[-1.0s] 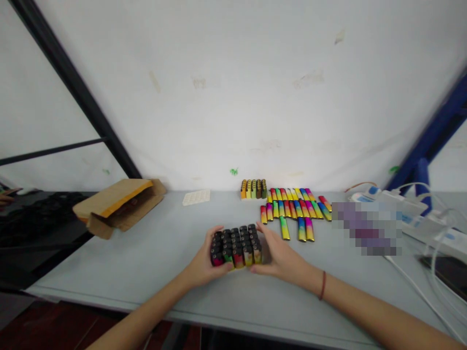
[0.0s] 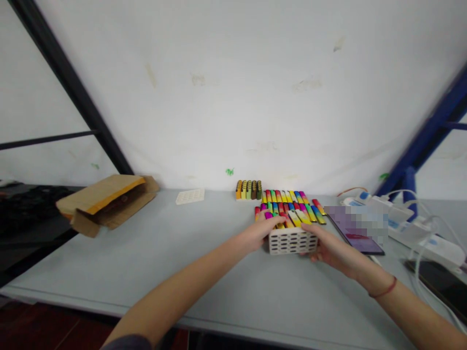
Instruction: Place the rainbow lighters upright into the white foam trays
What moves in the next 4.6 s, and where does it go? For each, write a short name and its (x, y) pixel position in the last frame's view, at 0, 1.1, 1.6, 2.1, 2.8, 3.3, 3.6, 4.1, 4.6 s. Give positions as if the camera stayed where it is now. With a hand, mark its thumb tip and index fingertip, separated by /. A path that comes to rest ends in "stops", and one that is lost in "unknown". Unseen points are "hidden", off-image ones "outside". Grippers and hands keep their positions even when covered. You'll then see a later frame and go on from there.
white foam lighter tray: (293, 241) (303, 239) (303, 240) (305, 242) (308, 246) (314, 241) (318, 239) (303, 201) (218, 190)
right hand: (301, 224)/(292, 231) (318, 222)/(314, 235) (316, 226)/(318, 241) (320, 224)/(318, 238) (321, 222)/(309, 234) unknown

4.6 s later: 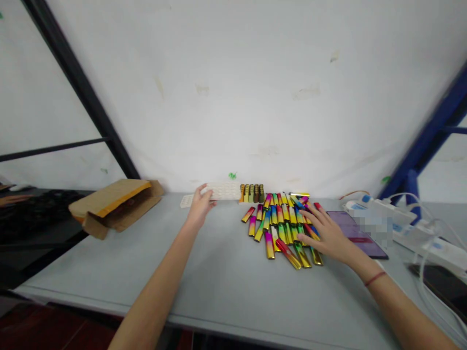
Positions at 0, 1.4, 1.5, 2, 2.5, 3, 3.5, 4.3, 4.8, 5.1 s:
red and gold lighter: (288, 255) (292, 263) (291, 261) (290, 264) (290, 264) (293, 272) stops
magenta and gold lighter: (269, 245) (269, 245) (269, 245) (269, 242) (269, 242) (267, 241) (263, 237) (257, 223) (258, 218) (261, 220)
left hand: (213, 193)/(209, 186) (223, 199)/(224, 192) (236, 204)/(238, 199) (271, 261)/(275, 228) (272, 256)/(274, 238) (272, 245)/(268, 240) (261, 241)/(266, 235) (257, 229)/(259, 229) (260, 223)/(260, 225) (267, 223)/(267, 224)
right hand: (299, 235)/(298, 211) (287, 270)/(282, 247) (285, 273)/(281, 254) (285, 282)/(281, 253) (292, 284)/(289, 261) (288, 287)/(293, 275) (287, 207)/(282, 204) (286, 204)/(278, 202) (286, 194)/(284, 193) (296, 197)/(293, 196)

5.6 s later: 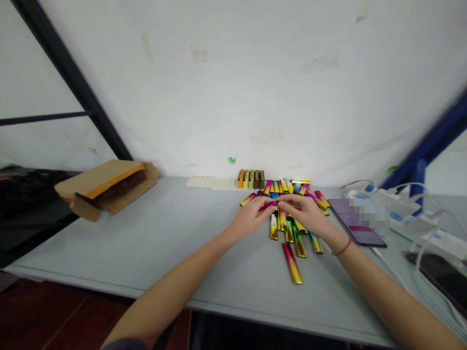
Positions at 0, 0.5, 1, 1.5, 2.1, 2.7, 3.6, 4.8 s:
magenta and gold lighter: (268, 205) (268, 206) (268, 208) (258, 204) (256, 205) (257, 206) (256, 205) (259, 210)
left hand: (274, 207)/(276, 205) (275, 209)/(276, 206) (274, 212)/(278, 206) (267, 208)/(268, 203) (265, 209)/(267, 204) (265, 209)/(266, 205) (263, 208)/(264, 203) (266, 199)/(264, 195)
right hand: (279, 204)/(274, 204) (279, 206)/(272, 204) (276, 209)/(271, 203) (291, 197)/(287, 192) (297, 205)/(292, 198) (309, 206)/(303, 207) (272, 217)/(269, 201) (275, 210)/(275, 210)

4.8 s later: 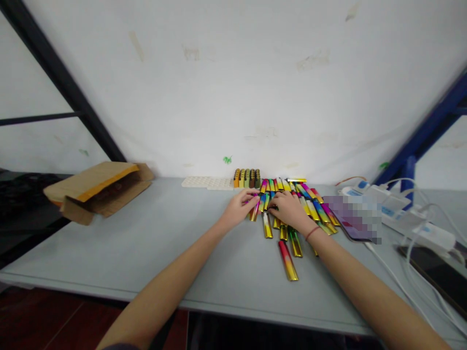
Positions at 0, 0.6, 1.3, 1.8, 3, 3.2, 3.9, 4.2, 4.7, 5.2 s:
green and gold lighter: hidden (262, 205) (257, 210) (256, 212) (256, 212) (254, 212) (248, 216) stops
left hand: (261, 198)/(260, 194) (270, 207)/(269, 201) (269, 208)/(270, 201) (269, 210)/(271, 202) (272, 208)/(272, 203) (272, 208)/(271, 202) (232, 193)/(233, 195) (240, 195)/(241, 198) (246, 196)/(247, 199) (247, 195)/(247, 198)
right hand: (271, 209)/(271, 209) (276, 198)/(270, 198) (272, 204)/(271, 200) (271, 207)/(271, 203) (274, 206)/(270, 207) (273, 204)/(273, 202) (280, 197)/(280, 205) (277, 202)/(277, 209) (250, 199)/(246, 194) (253, 206)/(258, 202)

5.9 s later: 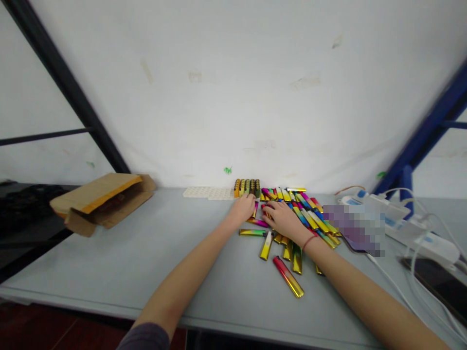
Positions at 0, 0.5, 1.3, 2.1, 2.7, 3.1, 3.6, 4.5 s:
red and gold lighter: (288, 276) (288, 276) (288, 276) (288, 276) (288, 269) (281, 257) (286, 258) (286, 258)
green and gold lighter: (252, 232) (257, 232) (255, 254) (255, 254) (254, 249) (253, 246) (252, 254) (251, 250)
left hand: (254, 200)/(256, 201) (260, 222)/(261, 222) (255, 215)/(257, 212) (268, 241)/(273, 224) (286, 274)/(286, 262) (260, 270)/(261, 244) (272, 264)/(271, 250) (273, 247)/(270, 243)
right hand: (263, 216)/(263, 212) (301, 212)/(305, 209) (295, 215)/(300, 212) (294, 221)/(295, 210) (296, 225)/(295, 227) (281, 262)/(292, 263) (294, 221)/(304, 233) (293, 243)/(292, 247)

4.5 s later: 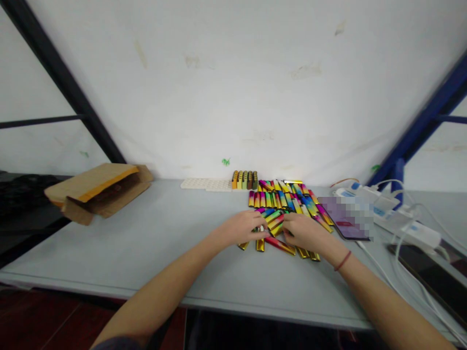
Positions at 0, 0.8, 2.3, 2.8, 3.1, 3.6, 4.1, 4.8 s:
left hand: (269, 235)/(266, 231) (278, 218)/(276, 226) (241, 195)/(244, 194) (245, 207)/(244, 210) (245, 208)/(244, 211) (246, 207)/(245, 211) (246, 207)/(245, 211) (242, 202)/(237, 207)
right hand: (287, 232)/(286, 236) (279, 221)/(276, 223) (291, 219)/(288, 222) (297, 220)/(303, 228) (299, 222)/(304, 230) (298, 221)/(302, 230) (297, 220)/(302, 228) (274, 242)/(283, 245)

